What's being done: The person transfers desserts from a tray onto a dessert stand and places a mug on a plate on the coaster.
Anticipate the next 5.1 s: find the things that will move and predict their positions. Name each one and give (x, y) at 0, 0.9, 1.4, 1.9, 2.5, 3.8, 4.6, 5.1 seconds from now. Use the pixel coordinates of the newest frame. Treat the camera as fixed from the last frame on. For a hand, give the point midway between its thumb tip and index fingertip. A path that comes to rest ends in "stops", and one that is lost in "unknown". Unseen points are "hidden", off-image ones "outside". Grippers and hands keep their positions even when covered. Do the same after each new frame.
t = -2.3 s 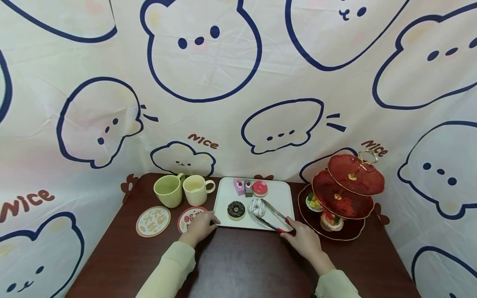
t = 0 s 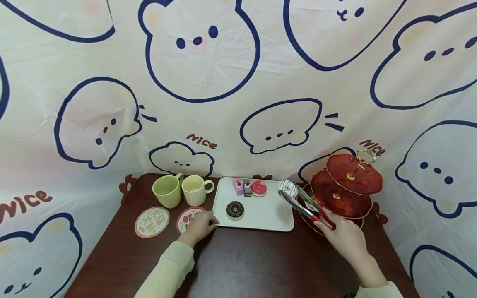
metal tongs with red handles: (309, 209) (340, 207) (342, 206) (341, 206) (341, 207) (325, 206) (281, 218) (267, 223)
white striped donut: (288, 190) (319, 186) (322, 189) stops
right hand: (315, 216) (347, 216) (349, 214) (349, 215) (348, 216) (331, 214) (286, 223) (271, 229)

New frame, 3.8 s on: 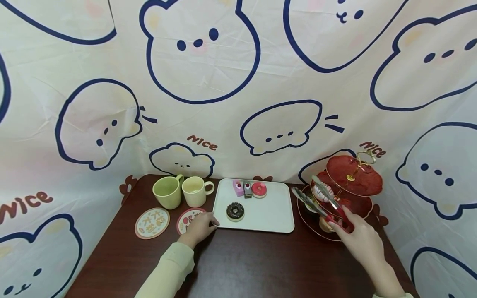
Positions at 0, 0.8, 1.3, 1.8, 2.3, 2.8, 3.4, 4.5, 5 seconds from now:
metal tongs with red handles: (325, 207) (281, 219) (268, 224) (257, 223) (253, 221) (254, 220) (265, 217) (293, 215) (309, 215)
chocolate sprinkled donut: (235, 211) (235, 211) (235, 211) (235, 211) (235, 211) (237, 210) (246, 204) (273, 199) (286, 197)
right hand: (331, 215) (286, 224) (272, 230) (261, 229) (259, 228) (260, 227) (270, 223) (301, 224) (318, 225)

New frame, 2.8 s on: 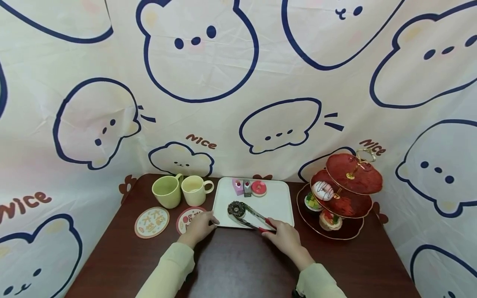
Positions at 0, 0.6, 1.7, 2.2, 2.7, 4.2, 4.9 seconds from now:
metal tongs with red handles: (253, 219) (265, 216) (293, 214) (309, 213) (329, 211) (386, 221) (379, 213)
chocolate sprinkled donut: (236, 209) (245, 203) (273, 198) (286, 196) (306, 192) (364, 199) (357, 196)
right hand: (260, 226) (270, 222) (301, 223) (317, 224) (339, 223) (397, 235) (382, 218)

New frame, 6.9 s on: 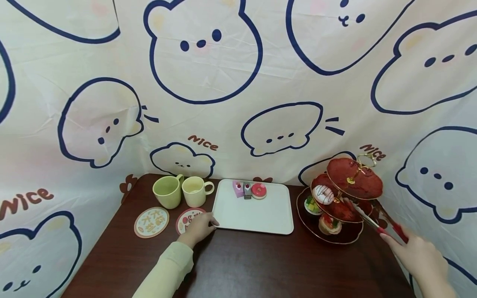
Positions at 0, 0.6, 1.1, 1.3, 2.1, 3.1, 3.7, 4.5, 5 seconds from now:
metal tongs with red handles: (376, 220) (372, 224) (354, 223) (345, 221) (311, 210) (281, 207) (275, 207) (273, 205) (277, 207)
right hand: (387, 233) (382, 239) (363, 234) (354, 232) (317, 219) (289, 216) (282, 214) (278, 212) (285, 215)

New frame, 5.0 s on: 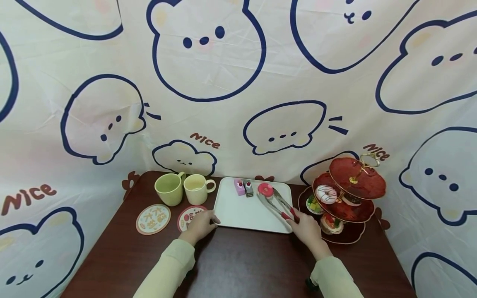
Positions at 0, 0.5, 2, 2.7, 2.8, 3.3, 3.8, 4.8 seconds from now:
metal tongs with red handles: (279, 206) (285, 210) (322, 223) (364, 230) (370, 232) (376, 228) stops
pink glazed donut: (265, 190) (269, 193) (297, 197) (336, 201) (339, 202) (348, 204) (347, 206) (345, 207)
right hand: (286, 214) (293, 219) (333, 233) (377, 244) (380, 245) (389, 244) (385, 239) (388, 239)

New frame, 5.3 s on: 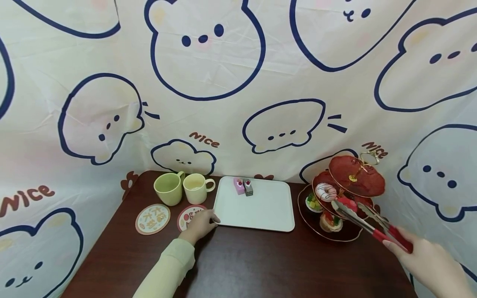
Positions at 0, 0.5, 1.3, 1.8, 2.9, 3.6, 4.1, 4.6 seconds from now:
metal tongs with red handles: (370, 223) (350, 223) (284, 205) (270, 202) (260, 199) (265, 200) (266, 202) (274, 205)
chocolate cake slice: (248, 187) (248, 187) (248, 187) (248, 187) (248, 187) (251, 188) (251, 190) (258, 191)
right hand: (387, 240) (362, 236) (292, 215) (277, 210) (267, 209) (272, 210) (274, 212) (284, 214)

